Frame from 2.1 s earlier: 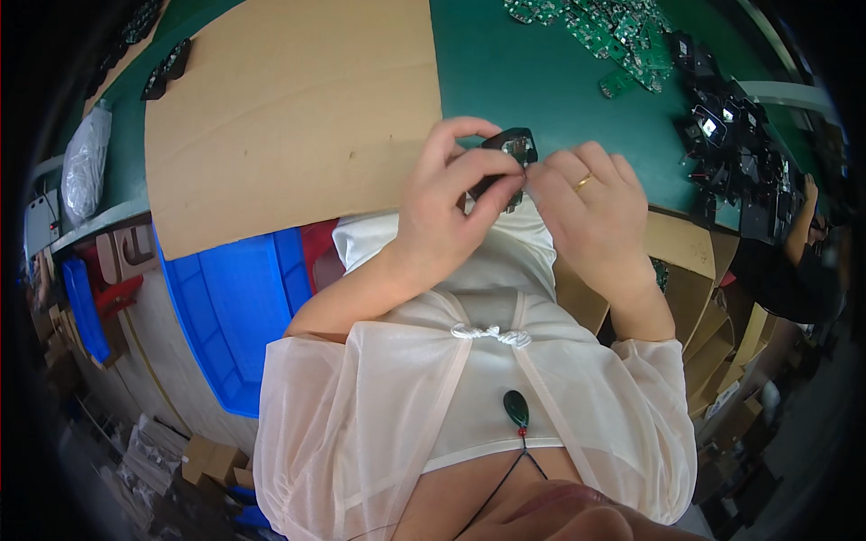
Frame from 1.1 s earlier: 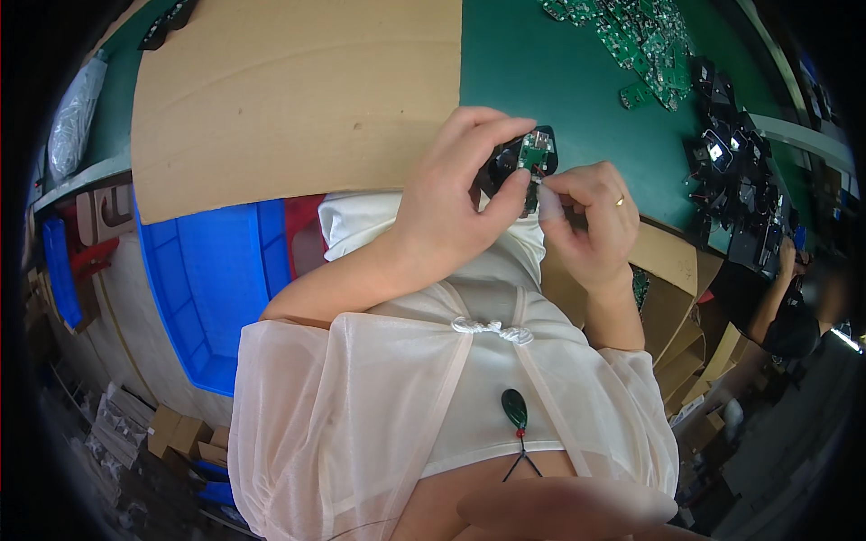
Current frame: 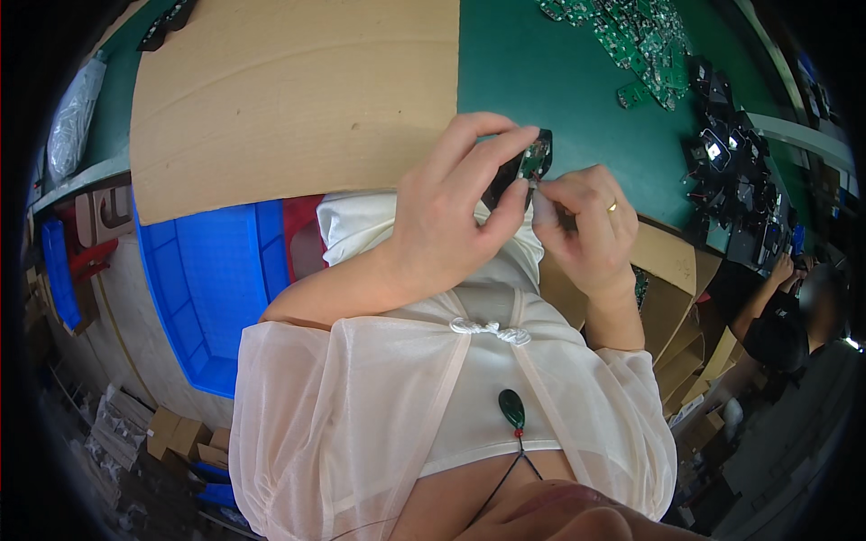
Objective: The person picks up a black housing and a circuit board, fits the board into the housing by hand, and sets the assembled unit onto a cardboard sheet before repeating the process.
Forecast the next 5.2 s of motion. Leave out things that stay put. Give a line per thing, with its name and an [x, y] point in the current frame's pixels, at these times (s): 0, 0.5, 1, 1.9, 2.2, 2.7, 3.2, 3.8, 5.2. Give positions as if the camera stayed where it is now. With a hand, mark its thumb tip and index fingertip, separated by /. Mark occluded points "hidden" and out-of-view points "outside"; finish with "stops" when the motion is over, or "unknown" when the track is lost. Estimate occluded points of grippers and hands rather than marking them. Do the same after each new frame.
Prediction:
black plastic housing: [517, 164] [520, 167] [519, 168] [518, 169] [516, 159] [522, 167] [517, 162] [512, 162] [494, 165]
right hand: [544, 192]/[555, 187] [544, 195]/[558, 190] [542, 192]/[553, 187] [539, 198]/[554, 188] [548, 194]/[552, 184] [547, 199]/[558, 190] [544, 200]/[551, 187] [541, 205]/[546, 196] [543, 178]/[566, 145]

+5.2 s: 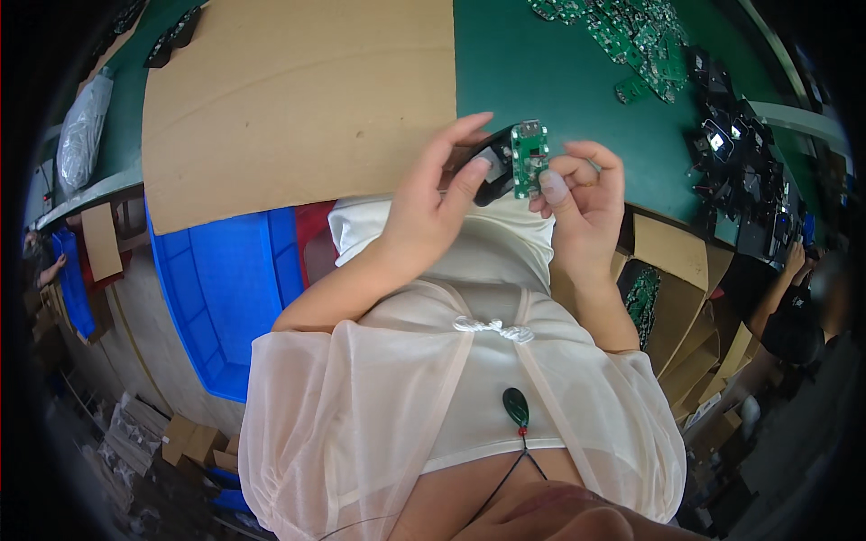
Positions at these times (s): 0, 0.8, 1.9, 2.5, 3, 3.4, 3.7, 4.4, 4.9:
black plastic housing: [495, 165] [500, 167] [497, 174] [503, 166] [500, 156] [263, 38] [250, 34] stops
green circuit board: [529, 160] [493, 197] [498, 175] [507, 168] [501, 155] [266, 36] [246, 30] stops
black plastic housing: hidden hidden hidden hidden hidden [723, 140] [710, 145] [552, 138] [494, 144]
left hand: [490, 163]/[490, 126] [489, 181]/[492, 145] [495, 174]/[489, 145] [499, 171]/[494, 137] [492, 160]/[487, 123] [256, 30]/[255, 30] [222, 21]/[212, 25] [521, 144]/[539, 110] [477, 135]/[487, 117]
right hand: [544, 176]/[566, 143] [521, 209]/[504, 189] [515, 192]/[517, 158] [501, 184]/[521, 130] [496, 165]/[504, 126] [651, 97]/[652, 86] [706, 147]/[718, 139] [565, 153]/[570, 133] [652, 106]/[650, 90]

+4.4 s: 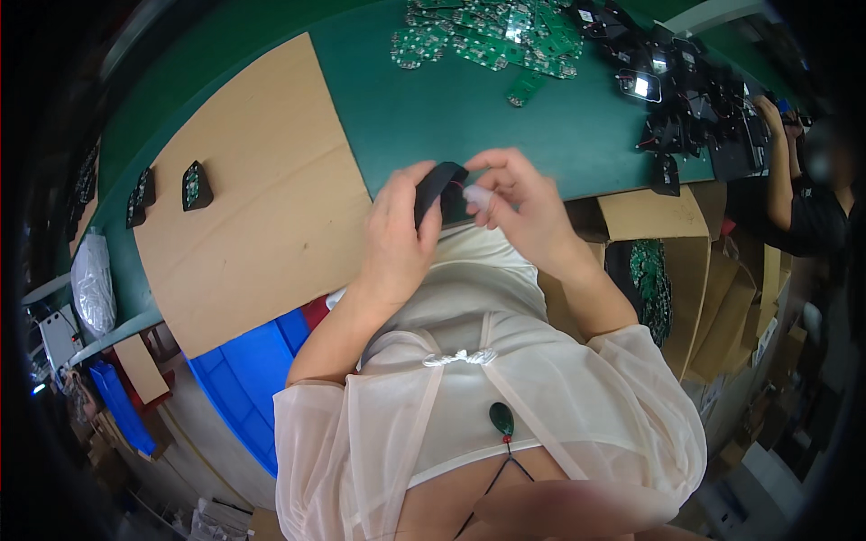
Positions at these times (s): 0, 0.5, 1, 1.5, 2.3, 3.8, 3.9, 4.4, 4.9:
black plastic housing: [441, 193] [397, 223] [399, 200] [406, 215] [398, 229] [398, 243] stops
green circuit board: [524, 89] [539, 84] [454, 169] [424, 186] [428, 212] [437, 228] stops
left hand: [434, 201]/[432, 166] [392, 213]/[397, 190] [398, 192]/[399, 174] [409, 194]/[408, 178] [430, 213]/[418, 182] [426, 231]/[409, 194] stops
right hand: [474, 192]/[471, 169] [558, 87]/[548, 73] [479, 171]/[470, 150] [455, 183]/[453, 152] [444, 209]/[437, 200] [466, 226]/[448, 221] [469, 229]/[447, 223] stops

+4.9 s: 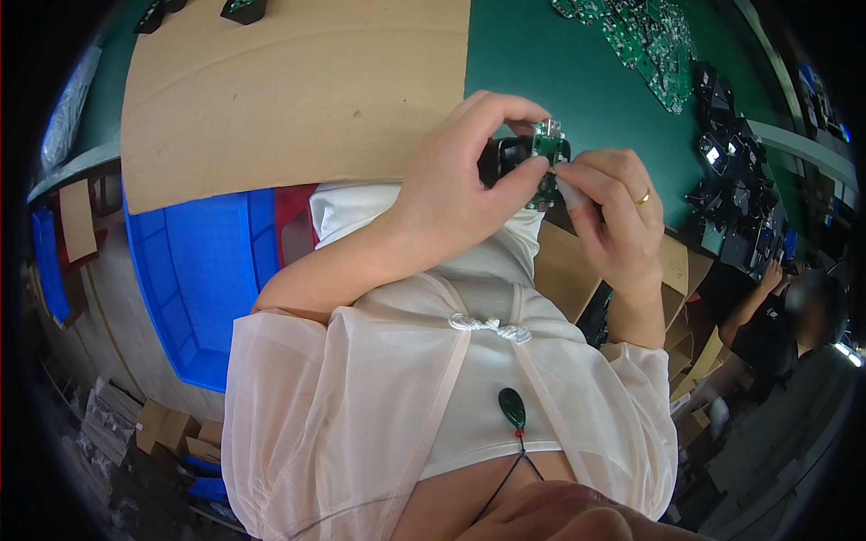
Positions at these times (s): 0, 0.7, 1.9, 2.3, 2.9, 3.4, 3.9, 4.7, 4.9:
black plastic housing: [517, 160] [509, 163] [498, 161] [509, 165] [520, 173] [518, 172] [511, 168] [516, 157] [515, 158]
green circuit board: [545, 165] [532, 166] [527, 161] [533, 162] [543, 170] [542, 169] [535, 166] stops
left hand: [530, 160]/[539, 120] [522, 162]/[534, 124] [519, 160]/[524, 126] [527, 164]/[537, 127] [532, 172]/[542, 136] [535, 173]/[544, 137] [528, 167]/[537, 129] [529, 160]/[535, 134] [527, 161]/[528, 118]
right hand: [572, 186]/[571, 164] [554, 189]/[552, 167] [541, 178]/[546, 155] [545, 181]/[557, 163] [545, 191]/[564, 181] [546, 191]/[560, 181] [545, 183]/[557, 173] stops

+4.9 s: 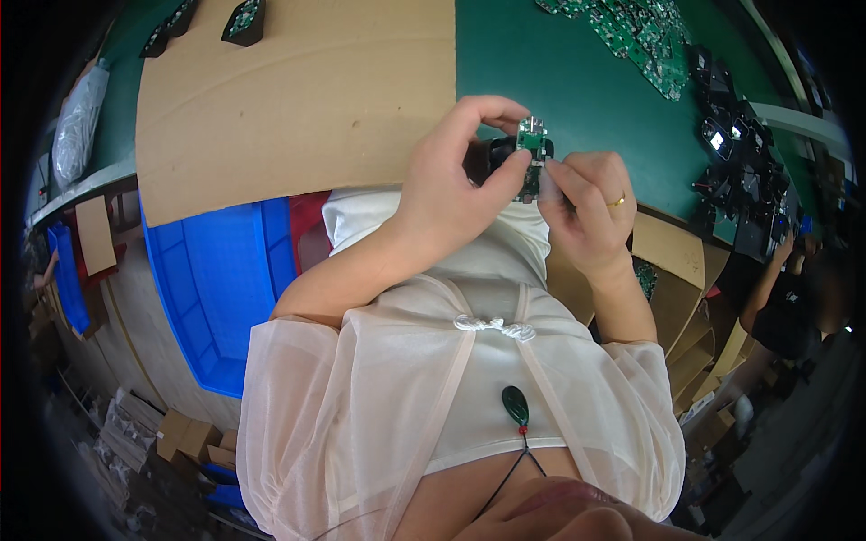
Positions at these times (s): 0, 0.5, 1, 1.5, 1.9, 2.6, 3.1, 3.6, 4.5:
black plastic housing: [509, 156] [507, 160] [509, 160] [500, 156] [511, 159] [506, 141] [506, 148] [508, 157] [501, 137]
green circuit board: [529, 160] [531, 158] [532, 159] [522, 154] [533, 150] [522, 136] [500, 190] [538, 154] [505, 138]
left hand: [521, 157]/[518, 115] [522, 157]/[521, 121] [524, 156]/[522, 121] [518, 154]/[520, 125] [525, 159]/[530, 123] [515, 143]/[513, 102] [511, 167]/[515, 137] [509, 156]/[504, 127] [495, 151]/[485, 106]

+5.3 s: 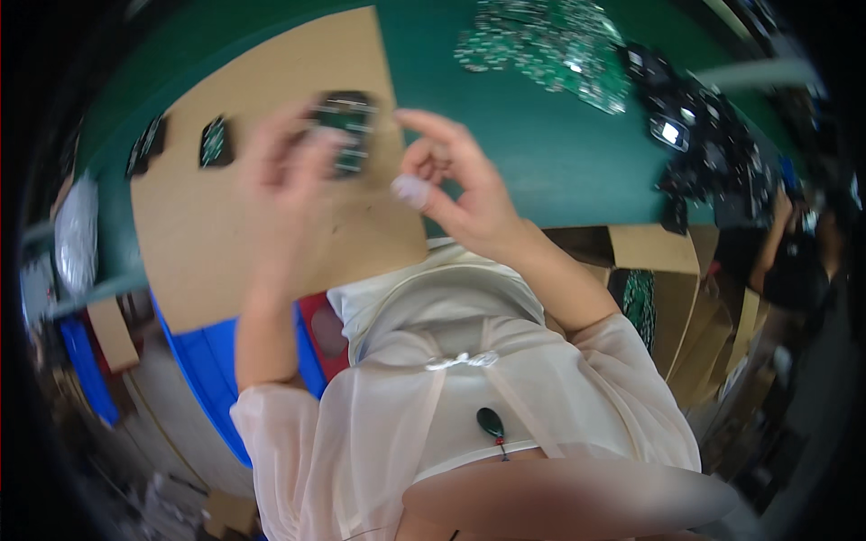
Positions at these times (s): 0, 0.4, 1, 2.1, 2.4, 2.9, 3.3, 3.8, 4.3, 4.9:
black plastic housing: [340, 134] [185, 130] stops
green circuit board: [344, 134] [183, 127] stops
black plastic housing: [668, 131] [662, 128] [561, 124] [451, 216] [468, 207] [478, 203] [477, 198] [487, 208] [466, 222] [464, 241]
green circuit board: hidden hidden hidden [540, 93] [542, 117] [538, 126] [507, 185] [493, 200] [492, 216] [502, 231]
left hand: [328, 135]/[315, 102] [177, 122]/[166, 124] [503, 170]/[495, 126] [446, 208]/[450, 185] [461, 205]/[469, 179] [471, 200]/[478, 175] [469, 193]/[472, 170] [486, 199]/[483, 174] [481, 213]/[475, 175] [494, 229]/[495, 216]
right hand: [401, 190]/[402, 119] [647, 106]/[653, 100] [565, 154]/[570, 144] [542, 85]/[527, 62] [559, 121]/[561, 94] [548, 129]/[557, 117] [534, 194]/[541, 180] [518, 205]/[523, 186] [514, 210]/[519, 200] [515, 234]/[515, 220]

